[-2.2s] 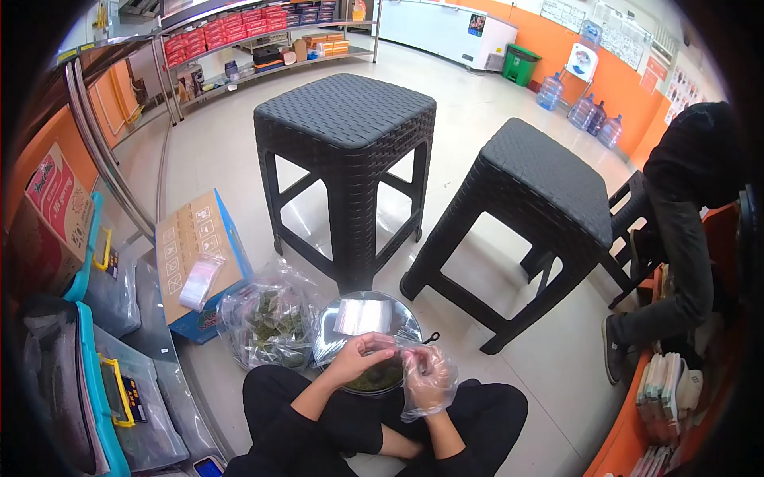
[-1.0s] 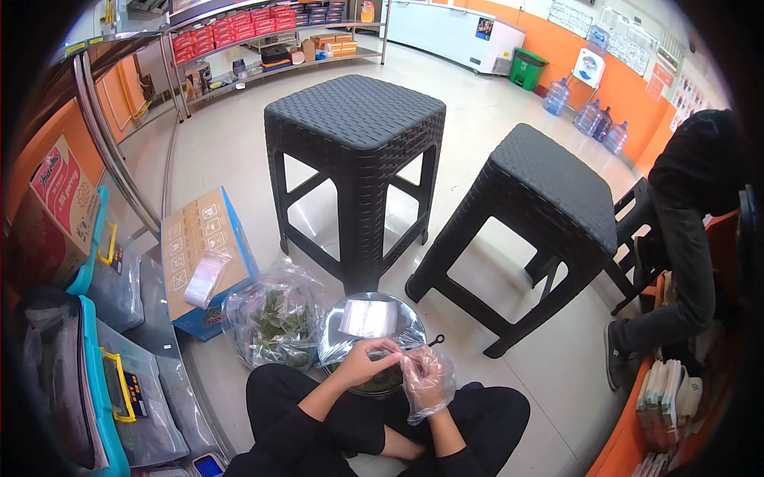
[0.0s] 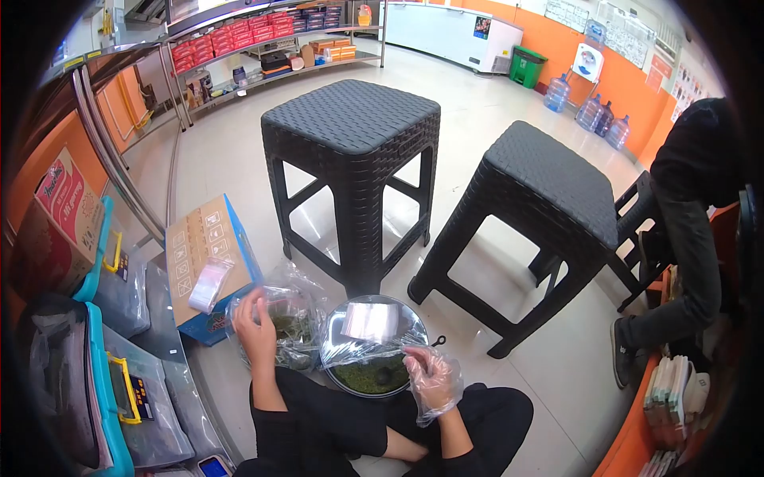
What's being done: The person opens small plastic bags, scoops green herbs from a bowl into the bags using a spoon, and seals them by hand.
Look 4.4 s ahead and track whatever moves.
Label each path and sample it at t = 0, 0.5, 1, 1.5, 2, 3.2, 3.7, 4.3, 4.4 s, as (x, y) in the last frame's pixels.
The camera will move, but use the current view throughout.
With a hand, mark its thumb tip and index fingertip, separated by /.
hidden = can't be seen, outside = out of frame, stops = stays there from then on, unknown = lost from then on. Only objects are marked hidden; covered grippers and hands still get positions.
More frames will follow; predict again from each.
small clear plastic bag: hidden (365, 320) (347, 309) (350, 308) (360, 322) (419, 359) (409, 354) (407, 362) (409, 362)
left hand: (261, 301)/(261, 296) (359, 323)/(349, 309) (343, 305)/(341, 304) (343, 305)/(341, 305) (367, 326)/(366, 326) (411, 363)/(400, 367) (394, 363)/(395, 351) (406, 373)/(406, 349) (405, 373)/(406, 349)
right hand: (407, 360)/(407, 351) (410, 360)/(408, 356) (416, 359)/(413, 357) (415, 360)/(412, 358) (410, 357)/(411, 352) (413, 367)/(419, 350) (418, 361)/(429, 359) (411, 368)/(414, 356) (404, 374)/(406, 363)

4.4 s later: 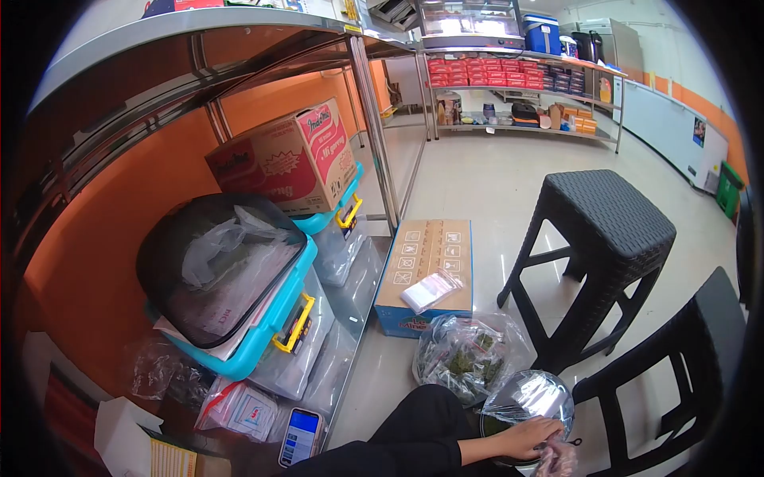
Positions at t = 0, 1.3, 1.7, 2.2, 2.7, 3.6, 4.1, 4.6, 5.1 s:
small clear plastic bag: (554, 444) (558, 439) (537, 383) (536, 370) (538, 373) (537, 387) (527, 420) (537, 431) (543, 425)
black long-handled spoon: (563, 442) (563, 442) (563, 442) (543, 431) (522, 437) (534, 456) (569, 454) (577, 449) (573, 442)
left hand: (541, 451)/(557, 433) (548, 440)/(554, 425) (543, 362)/(548, 359) (532, 345)/(544, 352) (543, 360)/(545, 354) (534, 406)/(539, 382) (519, 432)/(534, 415) (531, 447)/(544, 425) (543, 438)/(555, 417)
right hand: (547, 450)/(554, 443) (554, 454)/(560, 448) (569, 440)/(579, 447) (539, 436)/(538, 439) (537, 440)/(529, 441) (561, 446)/(548, 449) (608, 460)/(596, 463) (605, 456)/(594, 456) (558, 463)/(562, 453)

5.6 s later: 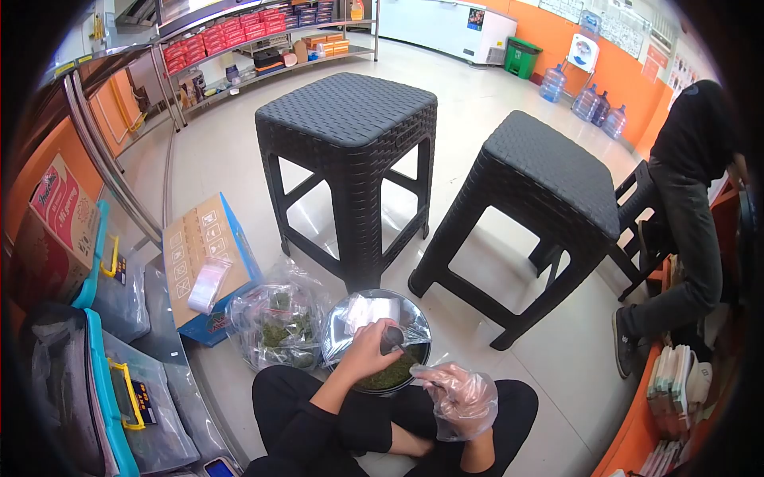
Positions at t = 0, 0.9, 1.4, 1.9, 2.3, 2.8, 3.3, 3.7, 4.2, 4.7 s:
small clear plastic bag: (390, 341) (377, 327) (408, 344) (413, 344) (409, 343) (398, 350) (331, 326) hidden hidden hidden
black long-handled spoon: (417, 360) (433, 358) hidden hidden hidden hidden (426, 356) stops
left hand: (401, 351)/(393, 327) (392, 333)/(376, 312) (407, 345)/(410, 338) (405, 340)/(407, 337) (403, 339)/(404, 337) (407, 348)/(406, 345) (344, 325)/(344, 322) (276, 295)/(268, 279) (349, 310)/(347, 288) (343, 309)/(343, 298)
right hand: (430, 383)/(419, 372) (451, 350)/(445, 350) (417, 350)/(419, 345) (428, 345)/(427, 345) (418, 351)/(418, 350) (415, 352)/(415, 353) (420, 354)/(413, 348) (421, 350)/(418, 342) (420, 352)/(415, 347) (420, 352)/(414, 348)

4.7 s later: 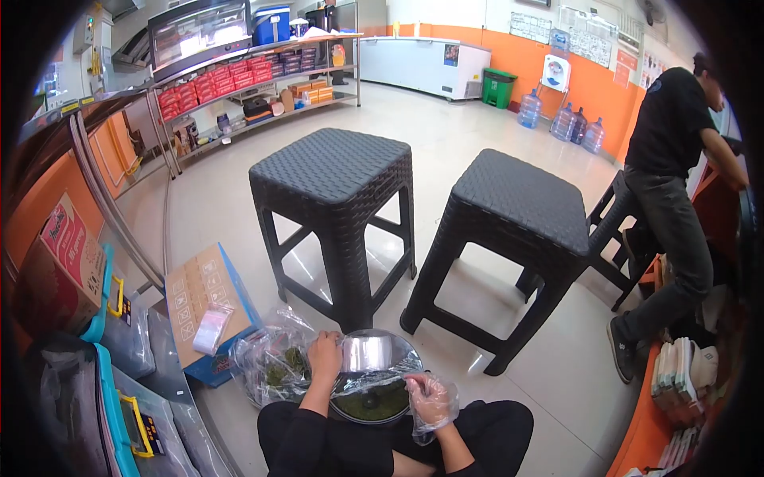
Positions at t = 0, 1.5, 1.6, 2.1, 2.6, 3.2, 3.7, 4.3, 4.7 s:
small clear plastic bag: (353, 352) (399, 383) (399, 386) (403, 384) (404, 386) (402, 389) (396, 388) (376, 374) (357, 362)
left hand: (338, 348)/(338, 339) (396, 381)/(394, 379) (399, 385)/(399, 382) (402, 384)/(403, 380) (404, 388)/(399, 394) (410, 399)/(407, 375) (398, 396)/(399, 379) (390, 374)/(385, 366) (371, 362)/(363, 353)
right hand: (411, 382)/(405, 379) (395, 387)/(400, 378) (400, 385)/(401, 377) (408, 383)/(407, 379) (404, 388)/(408, 392) (407, 392)/(410, 393) (391, 400)/(391, 389) (443, 370)/(458, 368) (418, 372)/(422, 368)

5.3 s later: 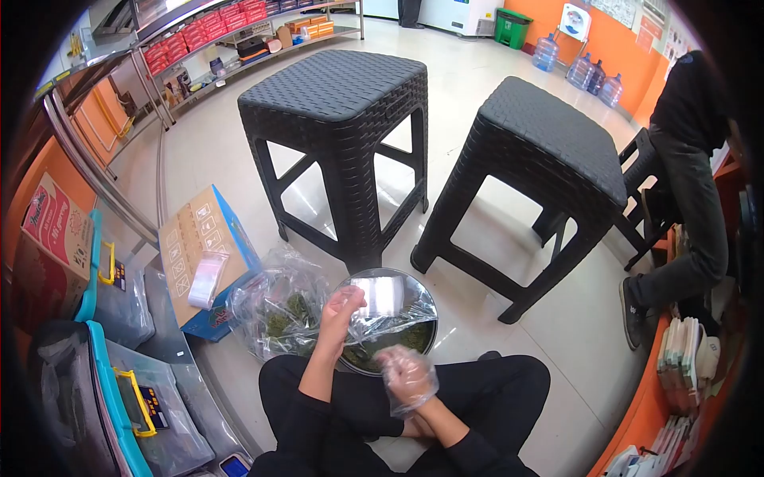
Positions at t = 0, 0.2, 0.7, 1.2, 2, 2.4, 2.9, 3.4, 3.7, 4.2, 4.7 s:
small clear plastic bag: (356, 297) (354, 299) (346, 309) (372, 331) (389, 328) (389, 326) (389, 323) (389, 320) (387, 322) (358, 306) (381, 322)
black long-handled spoon: (378, 357) (389, 352) (421, 345) (451, 330) (442, 331) (431, 341) (427, 338) (425, 341) (425, 342) (456, 333) (429, 334)
left hand: (360, 294)/(361, 290) (370, 298)/(359, 289) (363, 323)/(348, 303) (380, 345)/(377, 325) (396, 343)/(386, 310) (404, 340)/(386, 306) (405, 336)/(384, 307) (407, 331)/(387, 307) (406, 329)/(386, 307) (379, 310)/(360, 297) (394, 318)/(381, 298)
right hand: (383, 356)/(381, 357) (409, 339)/(401, 346) (445, 322)/(433, 330) (494, 313)/(480, 320) (470, 324)/(459, 328) (448, 342)/(441, 344) (444, 349)/(439, 346) (441, 353)/(435, 350) (443, 357)/(438, 352) (491, 333)/(477, 335) (399, 354)/(415, 327)

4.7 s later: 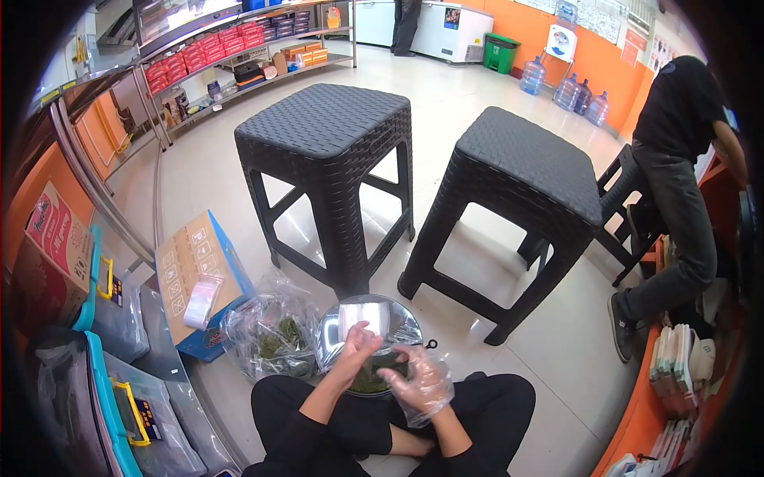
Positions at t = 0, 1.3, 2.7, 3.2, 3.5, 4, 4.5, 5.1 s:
small clear plastic bag: (368, 345) (395, 351) (320, 343) hidden hidden hidden hidden hidden
small clear plastic bag: hidden hidden hidden (364, 321) (364, 321) (350, 319) stops
left hand: (379, 340)/(367, 322) (388, 344)/(389, 343) (326, 326)/(337, 332) (359, 336)/(355, 320) (351, 328)/(335, 313) (345, 314)/(338, 312) (337, 307)/(327, 301) (340, 312)/(339, 313)
right hand: (383, 373)/(398, 348) (410, 350)/(409, 349) (418, 350)/(410, 343) (423, 349)/(420, 339) (422, 351)/(417, 342) (418, 351)/(413, 345) (415, 353)/(410, 346) (414, 354)/(408, 349)

